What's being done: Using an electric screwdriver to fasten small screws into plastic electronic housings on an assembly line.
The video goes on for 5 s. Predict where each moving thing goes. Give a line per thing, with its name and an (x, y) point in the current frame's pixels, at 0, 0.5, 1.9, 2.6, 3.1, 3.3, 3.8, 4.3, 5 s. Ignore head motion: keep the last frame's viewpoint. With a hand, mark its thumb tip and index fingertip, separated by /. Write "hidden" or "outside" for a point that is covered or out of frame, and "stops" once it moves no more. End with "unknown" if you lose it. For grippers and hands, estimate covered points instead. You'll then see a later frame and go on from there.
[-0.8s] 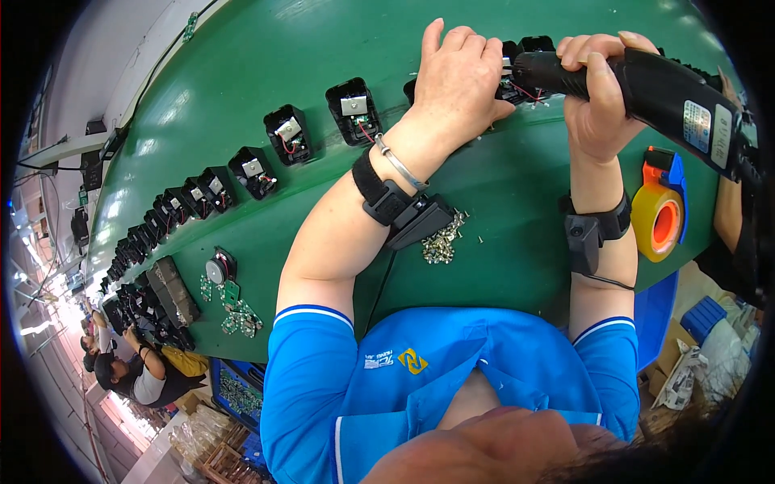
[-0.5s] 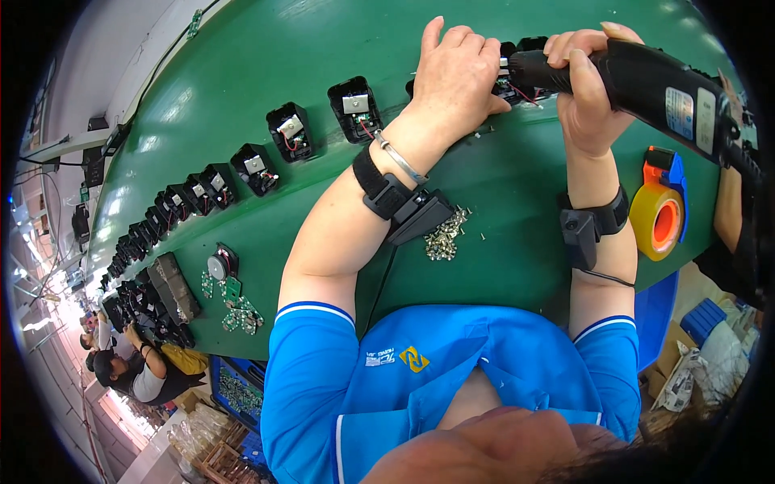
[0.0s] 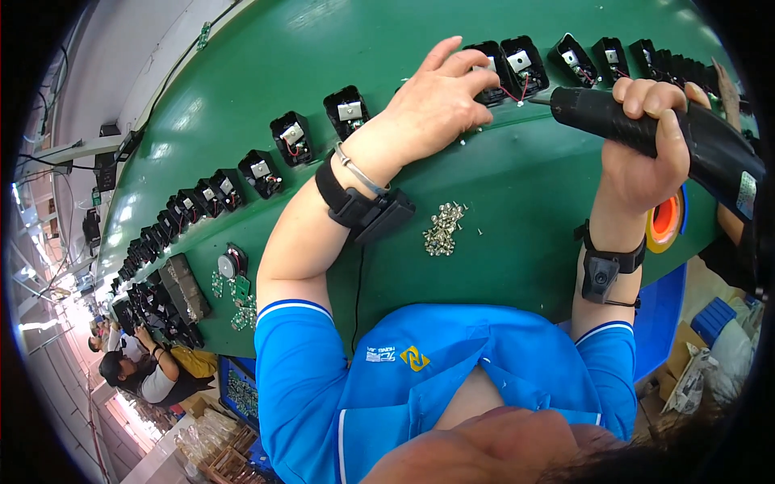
black electric screwdriver: (666, 132) (647, 129) (655, 159) (671, 180) (687, 147) (665, 95) (663, 83) (652, 79) (688, 136)
small silver screw: hidden hidden (506, 128) (522, 147) (561, 94) (535, 67) hidden hidden hidden
left hand: (473, 121)/(482, 120) (468, 121)/(476, 120) (504, 139)/(501, 129) (517, 152)/(521, 144) (524, 115)/(508, 52) (527, 101)/(511, 40) (533, 93)/(524, 44) (529, 94)/(523, 50) (534, 163)/(546, 128)
right hand: (670, 124)/(691, 86) (637, 119)/(658, 75) (692, 177)/(701, 123) (712, 212)/(719, 148) (715, 164)/(735, 130) (660, 77)/(678, 54) (645, 59)/(664, 38) (624, 58)/(646, 36) (713, 135)/(722, 101)

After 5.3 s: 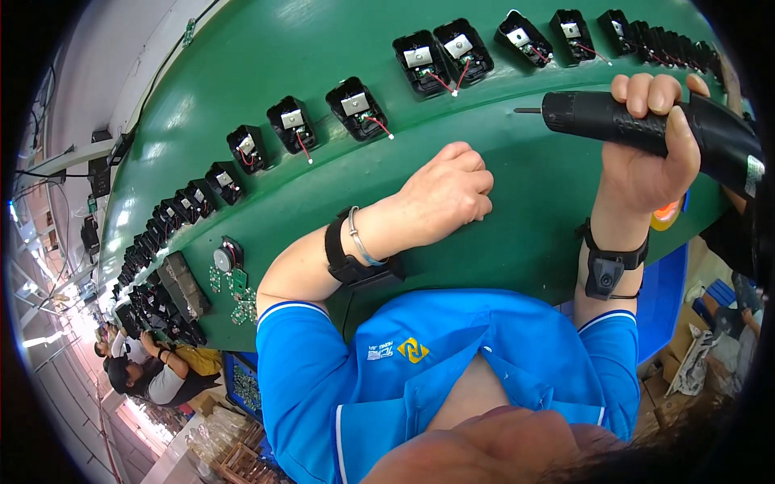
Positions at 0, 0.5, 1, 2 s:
black electric screwdriver: (660, 126) (687, 176) (679, 174) (669, 58)
small silver screw: hidden (521, 111) (531, 126) hidden
left hand: (479, 219)/(480, 210) (511, 115)/(512, 106) (521, 116)/(527, 122) (538, 69)/(516, 23)

